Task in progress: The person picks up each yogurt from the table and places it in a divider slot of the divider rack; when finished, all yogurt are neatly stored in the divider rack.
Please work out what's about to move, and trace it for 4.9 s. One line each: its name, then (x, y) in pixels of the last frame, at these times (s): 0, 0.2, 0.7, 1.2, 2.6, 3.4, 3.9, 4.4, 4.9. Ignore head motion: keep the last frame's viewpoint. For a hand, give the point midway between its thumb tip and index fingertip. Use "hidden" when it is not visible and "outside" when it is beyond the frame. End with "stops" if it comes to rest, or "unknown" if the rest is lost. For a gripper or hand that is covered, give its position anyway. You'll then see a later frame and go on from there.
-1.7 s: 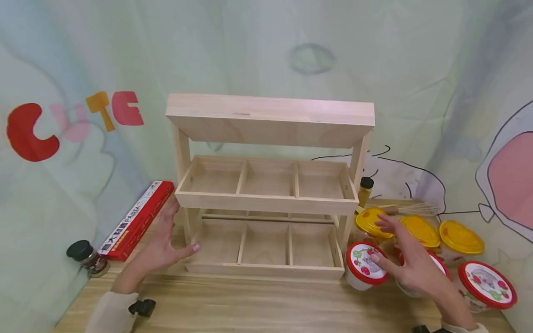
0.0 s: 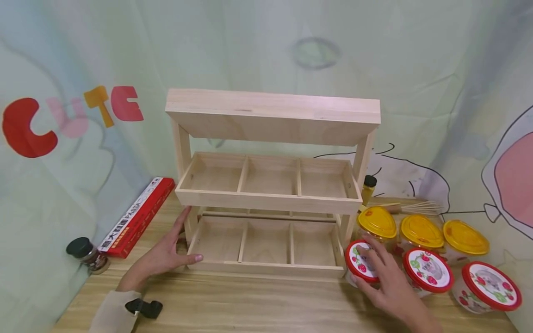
red-lidded yogurt cup: (363, 263) (363, 263) (368, 255) (368, 250) (324, 240) (292, 239) (279, 237) (266, 234) (249, 233)
right hand: (342, 263) (341, 263) (344, 254) (345, 248) (303, 239) (273, 241) (261, 239) (248, 237) (231, 235)

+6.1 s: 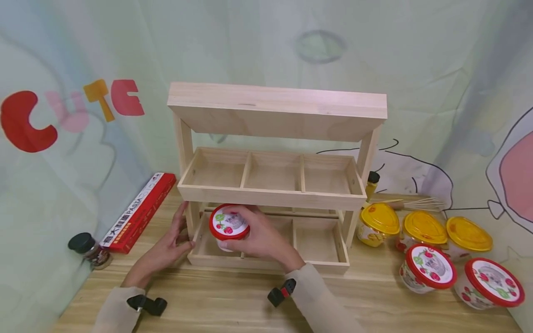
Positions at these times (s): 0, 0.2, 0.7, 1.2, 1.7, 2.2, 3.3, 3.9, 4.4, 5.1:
red-lidded yogurt cup: (230, 227) (227, 227) (223, 233) stops
right hand: (214, 227) (210, 228) (208, 235) (207, 239) (216, 237) (254, 238) (330, 246) (365, 254) (389, 253) (406, 259)

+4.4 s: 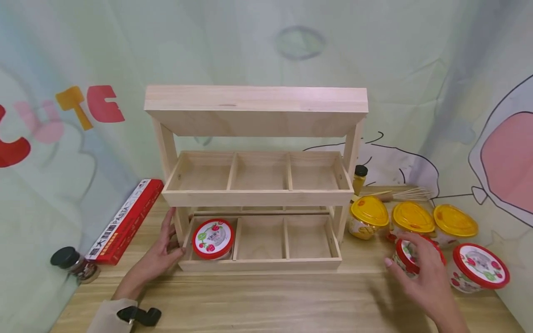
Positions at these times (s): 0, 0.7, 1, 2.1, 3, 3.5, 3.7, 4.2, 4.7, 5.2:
red-lidded yogurt cup: (417, 257) (417, 256) (416, 257) (413, 259) (379, 252) (359, 248) (353, 247) (335, 240) (320, 236) (303, 233)
right hand: (379, 246) (397, 250) (395, 252) (394, 252) (357, 252) (337, 250) (331, 249) (315, 246) (301, 243) (284, 240)

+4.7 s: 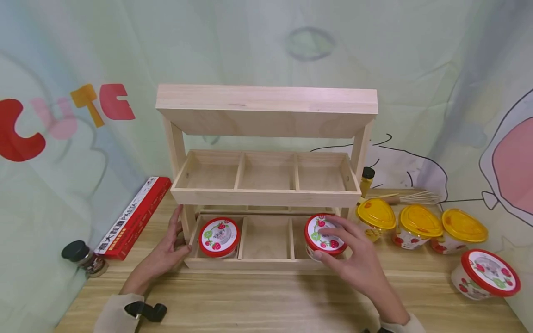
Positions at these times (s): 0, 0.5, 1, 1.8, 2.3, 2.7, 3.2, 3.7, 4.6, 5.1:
red-lidded yogurt cup: (326, 237) (308, 233) (293, 232) (277, 231) (272, 237) stops
right hand: (306, 243) (290, 240) (275, 238) (259, 236) (255, 244) (256, 247) (263, 244) (289, 244) (330, 249) (356, 249)

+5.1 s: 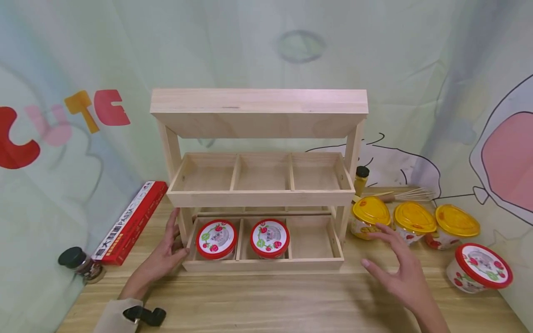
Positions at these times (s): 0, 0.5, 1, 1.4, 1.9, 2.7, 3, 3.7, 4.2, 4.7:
red-lidded yogurt cup: (479, 268) (479, 268) (479, 268) (479, 268) (479, 268) (477, 268) (476, 268) (478, 269) (481, 270) (467, 260)
right hand: (352, 246) (377, 246) (401, 247) (418, 246) (442, 248) (461, 254) (456, 259) (458, 261) (464, 262) (449, 254)

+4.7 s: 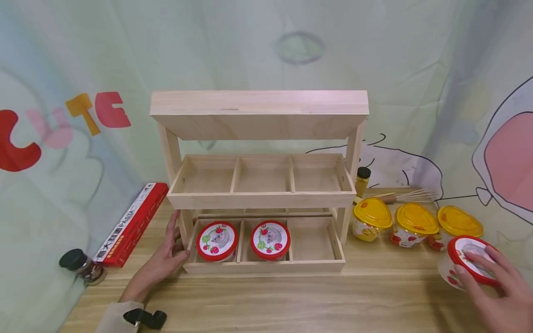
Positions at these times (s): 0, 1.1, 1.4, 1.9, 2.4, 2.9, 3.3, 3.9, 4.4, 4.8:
red-lidded yogurt cup: (471, 263) (407, 250) (399, 248) (383, 245) (369, 243) (354, 240) (344, 239) (333, 231) (324, 235) (319, 239)
right hand: (452, 256) (385, 249) (377, 249) (361, 249) (348, 247) (334, 245) (325, 245) (315, 237) (308, 242) (303, 247)

